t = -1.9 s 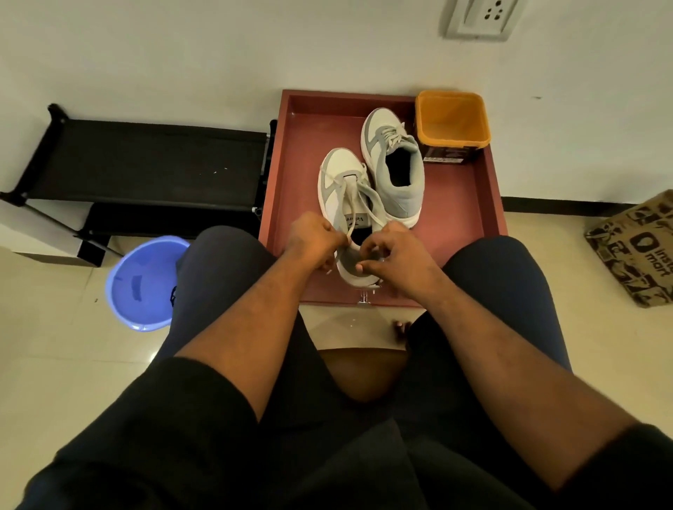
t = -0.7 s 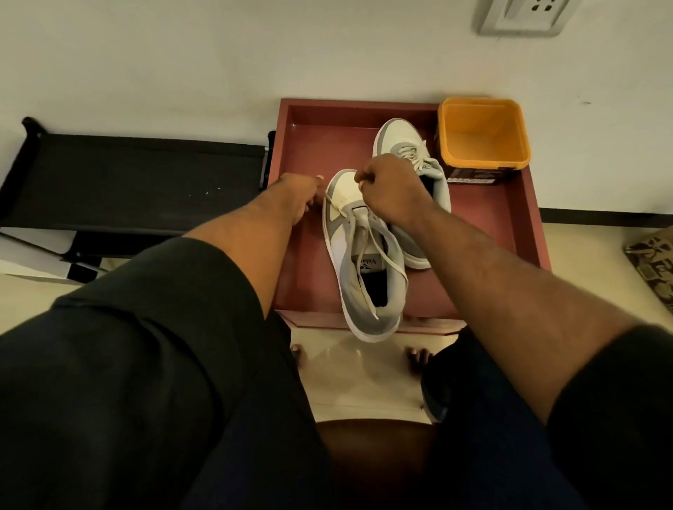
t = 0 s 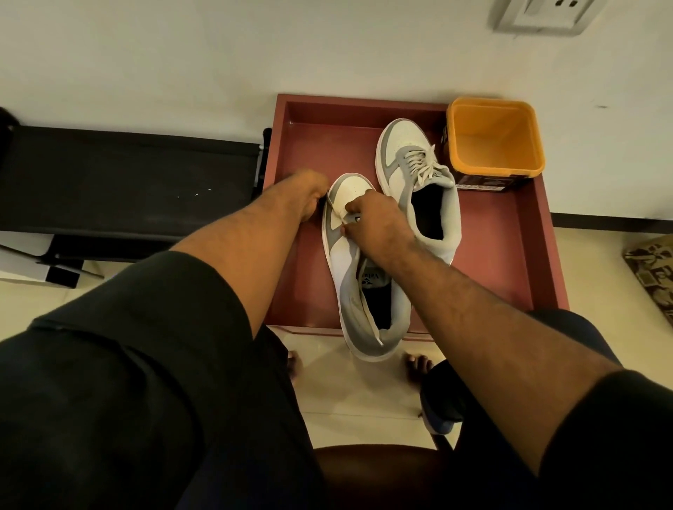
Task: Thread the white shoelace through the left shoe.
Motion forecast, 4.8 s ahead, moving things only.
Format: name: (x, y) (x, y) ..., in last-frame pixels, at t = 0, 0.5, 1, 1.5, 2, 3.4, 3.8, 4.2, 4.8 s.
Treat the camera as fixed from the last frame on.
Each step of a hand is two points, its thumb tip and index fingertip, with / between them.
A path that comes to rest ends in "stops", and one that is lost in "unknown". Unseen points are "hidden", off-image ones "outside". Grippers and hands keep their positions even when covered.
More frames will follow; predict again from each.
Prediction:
white and grey sneaker: (363, 268) (365, 275) (366, 289) (373, 286) (371, 288) (368, 287) (368, 284) (369, 281) (374, 288)
white shoelace: (336, 211) (337, 218) (363, 266) (374, 297) (380, 278) (374, 272) (373, 276) (374, 279) (379, 283)
left hand: (323, 192)/(331, 197) (319, 197)/(332, 191) (378, 347)/(347, 300) (358, 326)/(354, 329) (365, 354)/(360, 361) (347, 368)/(350, 375) (339, 338)/(340, 337) (349, 352)/(348, 358) (361, 366)/(357, 365)
right hand: (349, 220)/(350, 207) (356, 226)/(356, 212) (370, 315)/(379, 335) (373, 424)/(386, 426) (400, 338)/(406, 324) (372, 354)/(387, 305) (403, 346)/(402, 316) (407, 364)/(397, 361) (413, 384)/(391, 380)

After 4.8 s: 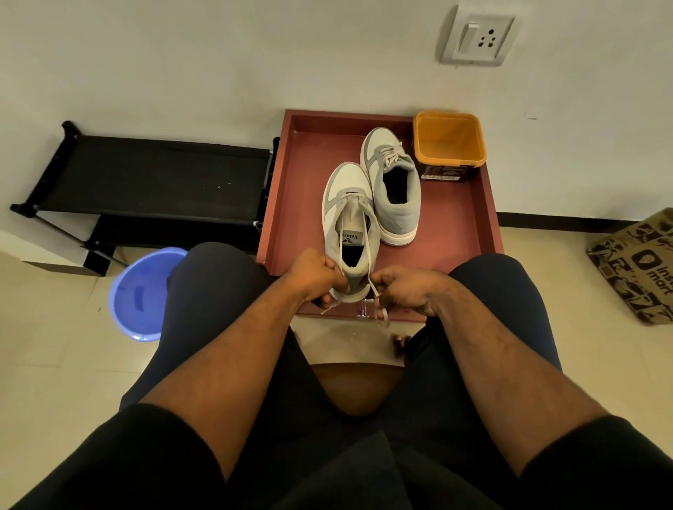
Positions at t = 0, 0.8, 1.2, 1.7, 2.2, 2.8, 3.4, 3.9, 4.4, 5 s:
white shoelace: (355, 229) (352, 225) (351, 225) (355, 210) (357, 211) (351, 217) (354, 213) (349, 209) (361, 207) (364, 191)
left hand: (343, 289)/(339, 287) (337, 286)/(325, 285) (325, 248)/(324, 258) (355, 232)/(342, 228) (350, 253)/(341, 257) (333, 179)/(332, 196) (341, 192)/(341, 195) (338, 204)/(338, 201) (358, 221)/(370, 187) (366, 181)/(370, 169)
right hand: (382, 307)/(365, 303) (364, 283)/(372, 287) (371, 254)/(375, 260) (366, 229)/(372, 218) (367, 234)/(370, 219) (361, 214)/(357, 227) (371, 221)/(369, 216) (344, 244)/(341, 241) (366, 205)/(368, 191) (362, 203)/(358, 228)

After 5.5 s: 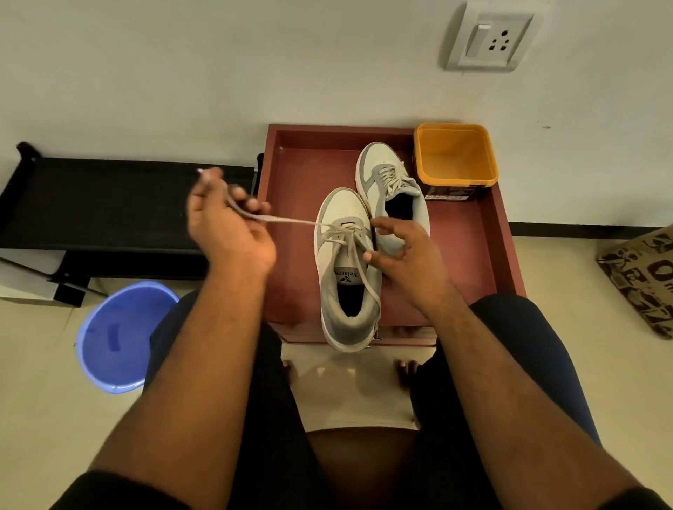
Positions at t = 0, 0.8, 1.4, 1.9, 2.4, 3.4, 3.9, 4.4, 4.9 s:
white and grey sneaker: (347, 269) (343, 287) (344, 290) (341, 292) (341, 292) (342, 293) (342, 294) (342, 294) (343, 286)
white shoelace: (324, 225) (352, 247) (352, 251) (356, 256) (353, 252) (366, 249) (362, 247) (360, 258) (361, 247)
left hand: (221, 175)/(226, 172) (345, 246)/(350, 242) (345, 246)/(348, 246) (356, 265)/(356, 259) (348, 259)/(355, 241) (351, 253)/(356, 245) (348, 256)/(352, 240) (349, 266)/(348, 239) (337, 253)/(333, 229)
right hand: (363, 255)/(369, 222) (364, 247)/(354, 245) (354, 248)/(347, 261) (359, 255)/(358, 257) (366, 251)/(359, 252) (419, 207)/(411, 209) (389, 226)/(382, 223) (366, 257)/(365, 243) (410, 243)/(412, 224)

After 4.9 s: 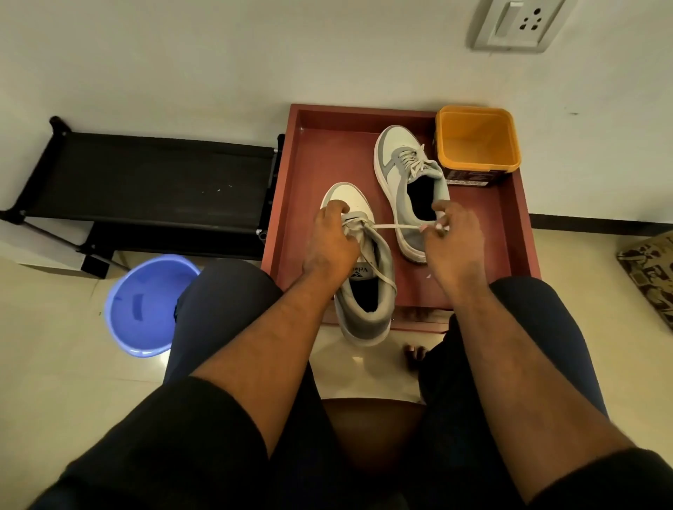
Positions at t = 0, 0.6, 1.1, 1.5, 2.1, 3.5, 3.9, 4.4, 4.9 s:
white and grey sneaker: (360, 263) (357, 267) (357, 267) (357, 267) (357, 267) (360, 277) stops
white shoelace: (379, 226) (376, 254) (374, 239) (371, 231) (370, 240) (357, 241) stops
left hand: (355, 231)/(351, 208) (356, 266)/(365, 267) (357, 244)/(359, 254) (348, 235)/(342, 245) (357, 238)/(351, 247) (340, 262)/(352, 246) (347, 256)/(355, 247) (346, 246)/(358, 246) (349, 237)/(354, 239)
right hand: (428, 223)/(430, 205) (378, 273)/(388, 289) (411, 221)/(413, 225) (414, 219)/(413, 206) (362, 260)/(369, 210) (369, 239)/(364, 238) (365, 244)/(365, 237) (368, 236)/(361, 237) (363, 241)/(357, 239)

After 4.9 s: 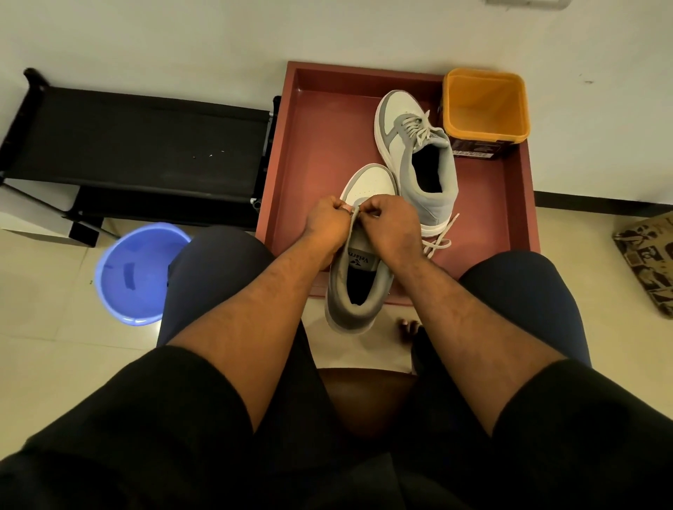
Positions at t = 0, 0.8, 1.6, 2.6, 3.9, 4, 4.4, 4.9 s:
white shoelace: (354, 210) (370, 214) (370, 208) (378, 207) (371, 197) (375, 201) (370, 205) (367, 206)
left hand: (347, 207)/(352, 210) (337, 196)/(341, 200) (339, 201)/(334, 183) (343, 168)/(351, 157) (370, 199)/(373, 188) (375, 201)/(379, 194) (367, 198)/(367, 197) (371, 208)/(374, 211)
right hand: (362, 212)/(355, 210) (403, 234)/(388, 216) (395, 216)/(387, 208) (371, 190)/(350, 196) (382, 194)/(386, 192) (381, 194)/(382, 193) (374, 224)/(372, 220) (383, 225)/(372, 210)

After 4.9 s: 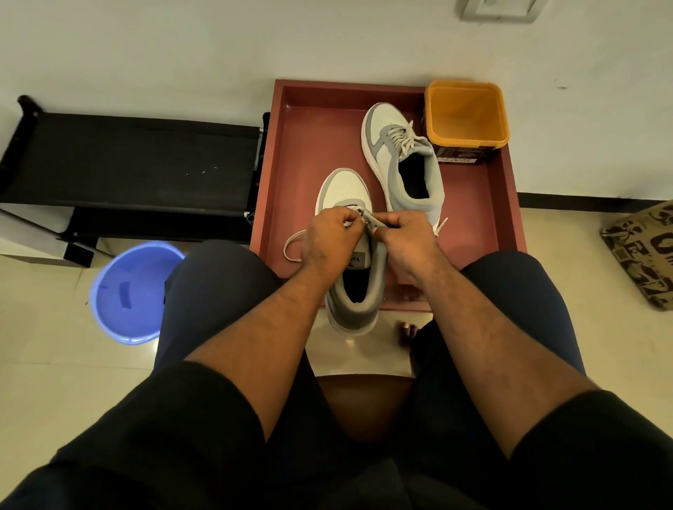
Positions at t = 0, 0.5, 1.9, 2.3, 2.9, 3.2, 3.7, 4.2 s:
white shoelace: (357, 215) (359, 215) (381, 210) (365, 214) (368, 213) (365, 218) (384, 220) (358, 218)
left hand: (361, 216)/(364, 219) (362, 217)/(368, 221) (358, 215)/(357, 199) (358, 215)/(355, 199) (350, 207)/(350, 196) (343, 210)/(344, 184) (360, 221)/(383, 219) (359, 225)/(356, 233)
right hand: (374, 232)/(362, 218) (368, 230)/(359, 221) (435, 178)/(439, 180) (376, 217)/(369, 222) (391, 243)/(388, 211) (390, 225)/(390, 230) (385, 188)/(402, 172) (363, 225)/(353, 214)

